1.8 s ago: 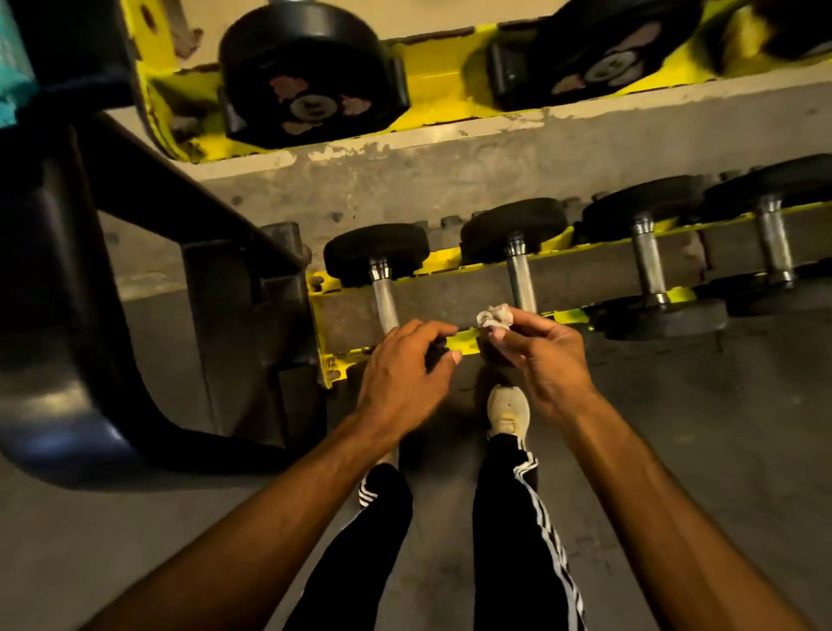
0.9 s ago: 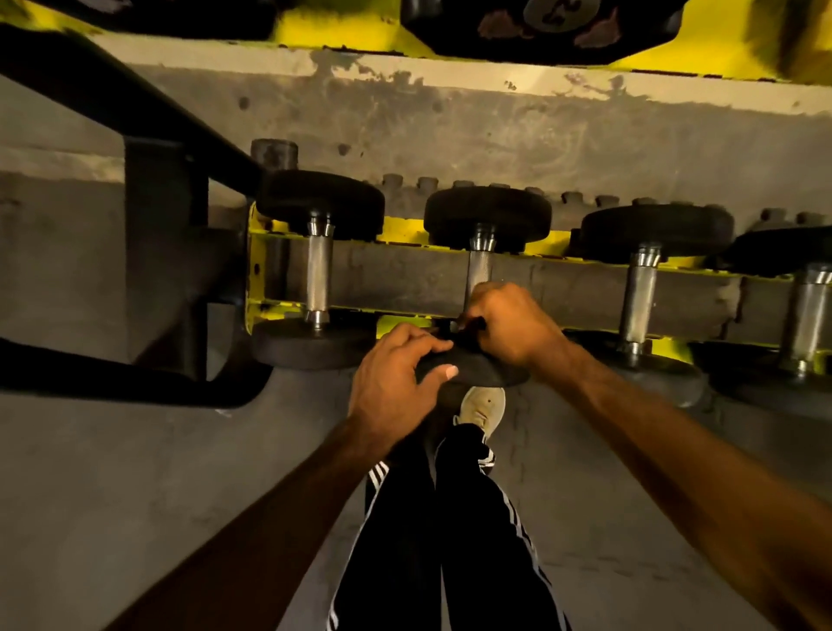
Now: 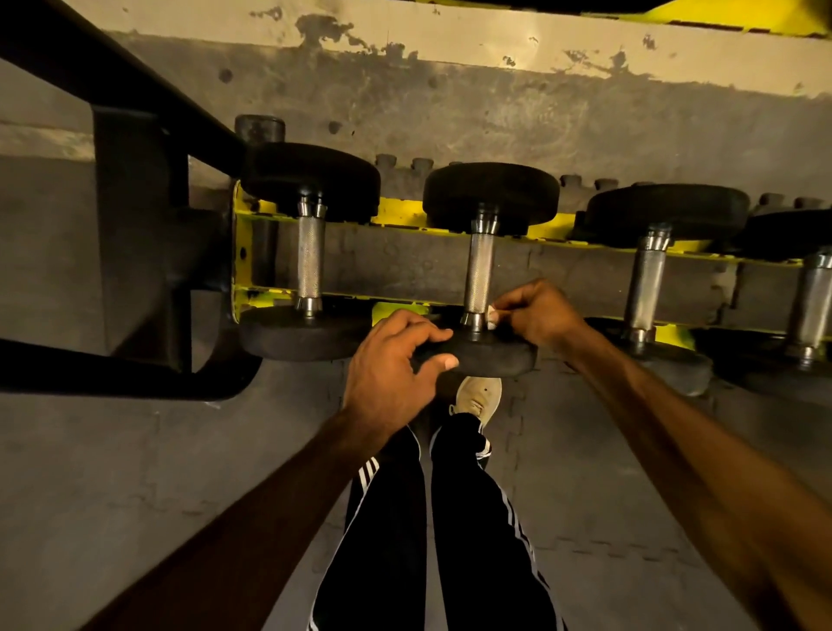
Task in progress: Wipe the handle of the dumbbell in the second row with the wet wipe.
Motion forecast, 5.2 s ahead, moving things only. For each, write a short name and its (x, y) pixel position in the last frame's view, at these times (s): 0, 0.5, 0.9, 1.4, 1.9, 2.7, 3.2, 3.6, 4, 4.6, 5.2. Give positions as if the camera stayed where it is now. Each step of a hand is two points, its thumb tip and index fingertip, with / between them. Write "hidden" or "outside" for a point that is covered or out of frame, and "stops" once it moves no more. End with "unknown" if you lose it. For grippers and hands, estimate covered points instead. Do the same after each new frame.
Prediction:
crumpled white wet wipe: (491, 315) (486, 318) (482, 321) (471, 316) (462, 273) (488, 288) (483, 272) (479, 297) (493, 296) (501, 275) (492, 301)
right hand: (490, 318)/(483, 313) (483, 321)/(468, 320) (491, 331)/(485, 322) (481, 318)/(477, 314) (467, 270)/(469, 270) (497, 282)/(492, 265) (487, 285)/(483, 244) (482, 305)/(478, 294) (488, 305)/(492, 296) (501, 279)/(499, 265) (497, 306)/(497, 291)

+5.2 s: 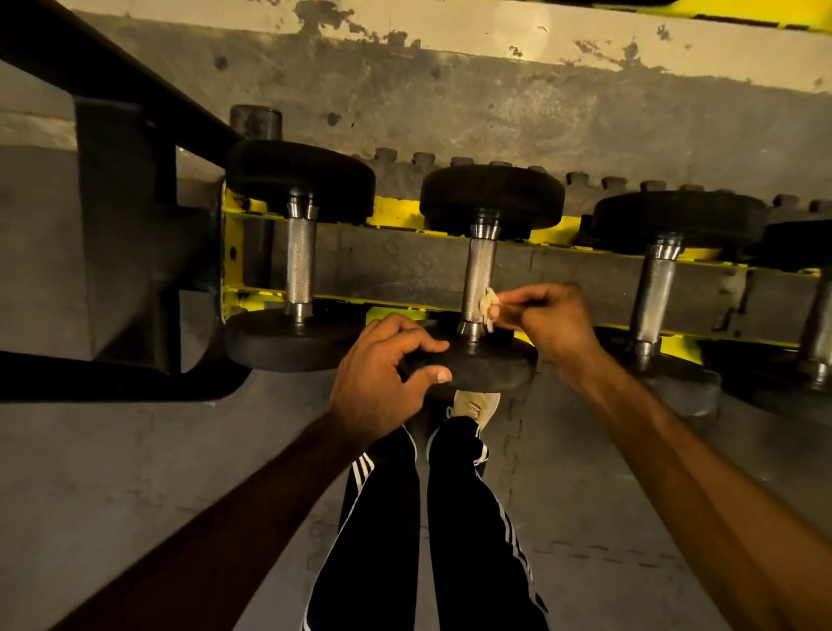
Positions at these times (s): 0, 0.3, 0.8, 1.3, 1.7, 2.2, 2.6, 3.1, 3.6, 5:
crumpled white wet wipe: (489, 307) (467, 322) (461, 287) (468, 276) (473, 267) (480, 255) (486, 247) (461, 233) (479, 233) (492, 309)
right hand: (495, 312)/(494, 297) (483, 328)/(470, 318) (475, 299)/(464, 289) (448, 292)/(442, 281) (447, 304)/(442, 292) (482, 257)/(480, 243) (490, 250)/(491, 235) (483, 242)/(470, 238) (485, 235)/(481, 219) (491, 301)/(480, 292)

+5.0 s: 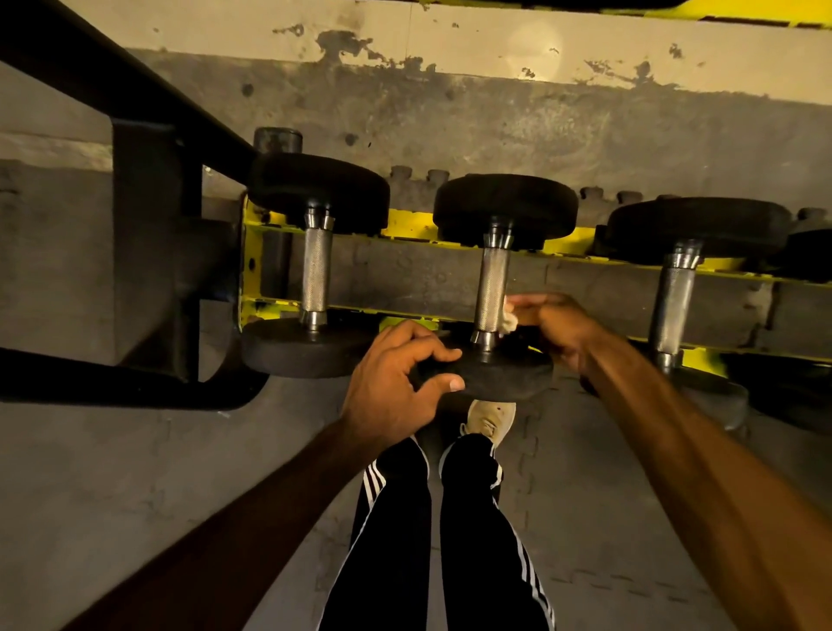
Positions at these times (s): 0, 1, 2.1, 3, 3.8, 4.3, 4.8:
crumpled white wet wipe: (508, 319) (504, 309) hidden (502, 299) (513, 255) (508, 291) (502, 328)
right hand: (508, 311)/(496, 302) (508, 302)/(490, 292) (473, 312)/(471, 309) (500, 301)/(502, 297) (507, 252)/(516, 240) (481, 298)/(478, 295) (510, 340)/(503, 338)

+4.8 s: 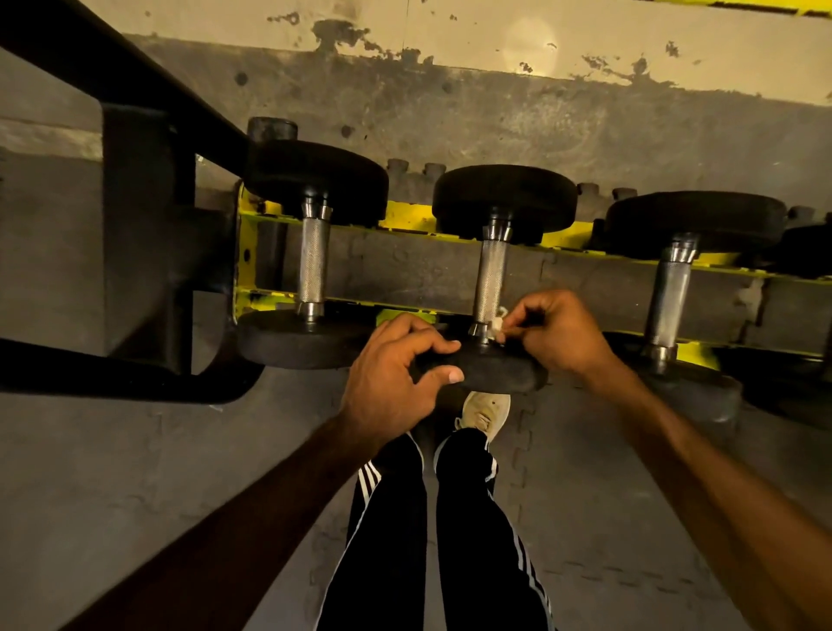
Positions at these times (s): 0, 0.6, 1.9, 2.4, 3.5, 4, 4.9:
crumpled white wet wipe: (499, 321) (510, 323) hidden hidden hidden (763, 332) hidden
right hand: (507, 334)/(499, 331) (517, 335)/(514, 320) unknown

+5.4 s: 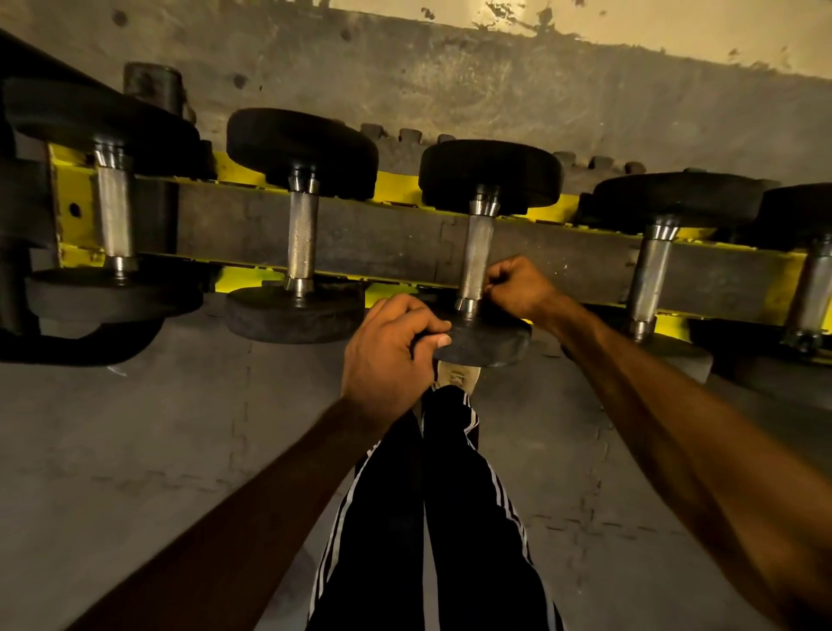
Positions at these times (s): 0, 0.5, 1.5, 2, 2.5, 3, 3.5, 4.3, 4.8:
crumpled white wet wipe: hidden (490, 301) (485, 277) hidden hidden hidden (476, 277) (495, 255) (456, 298)
right hand: (487, 294)/(475, 297) (491, 312)/(481, 303) (487, 277)/(485, 269) (486, 302)/(470, 299) (476, 246)/(466, 241) (435, 307)/(442, 308) (486, 293)/(484, 293) (490, 262)/(491, 246) (481, 302)/(469, 300)

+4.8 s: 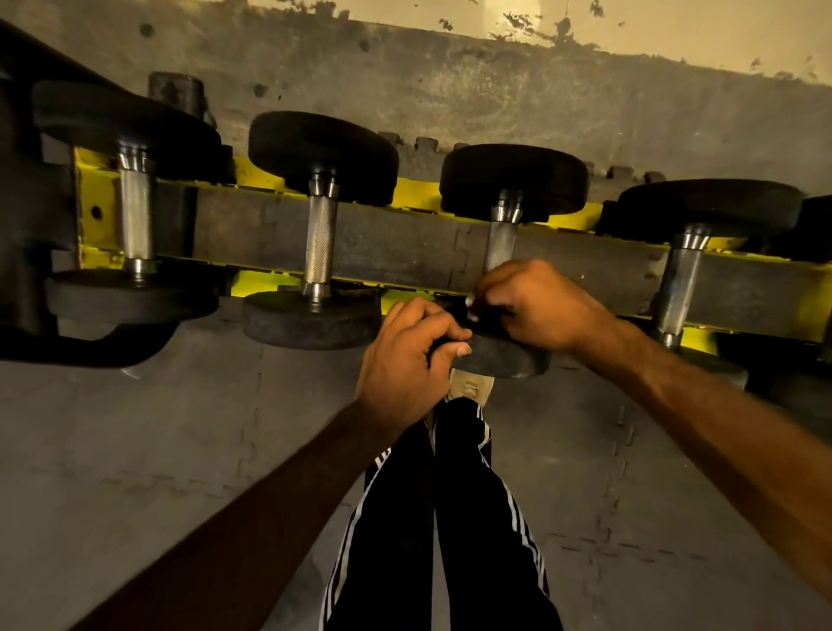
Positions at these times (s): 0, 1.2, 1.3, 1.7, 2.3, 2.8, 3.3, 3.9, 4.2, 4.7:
crumpled white wet wipe: (471, 307) (512, 281) (516, 249) (512, 272) (506, 305) (483, 233) (517, 218) hidden hidden hidden
right hand: (497, 311)/(484, 309) (507, 282)/(509, 272) (510, 251)/(511, 239) (507, 262)/(488, 250) (510, 314)/(501, 300) (506, 249)/(488, 235) (515, 224)/(529, 207) (489, 290)/(481, 281) (500, 256)/(489, 233) (463, 280)/(459, 275)

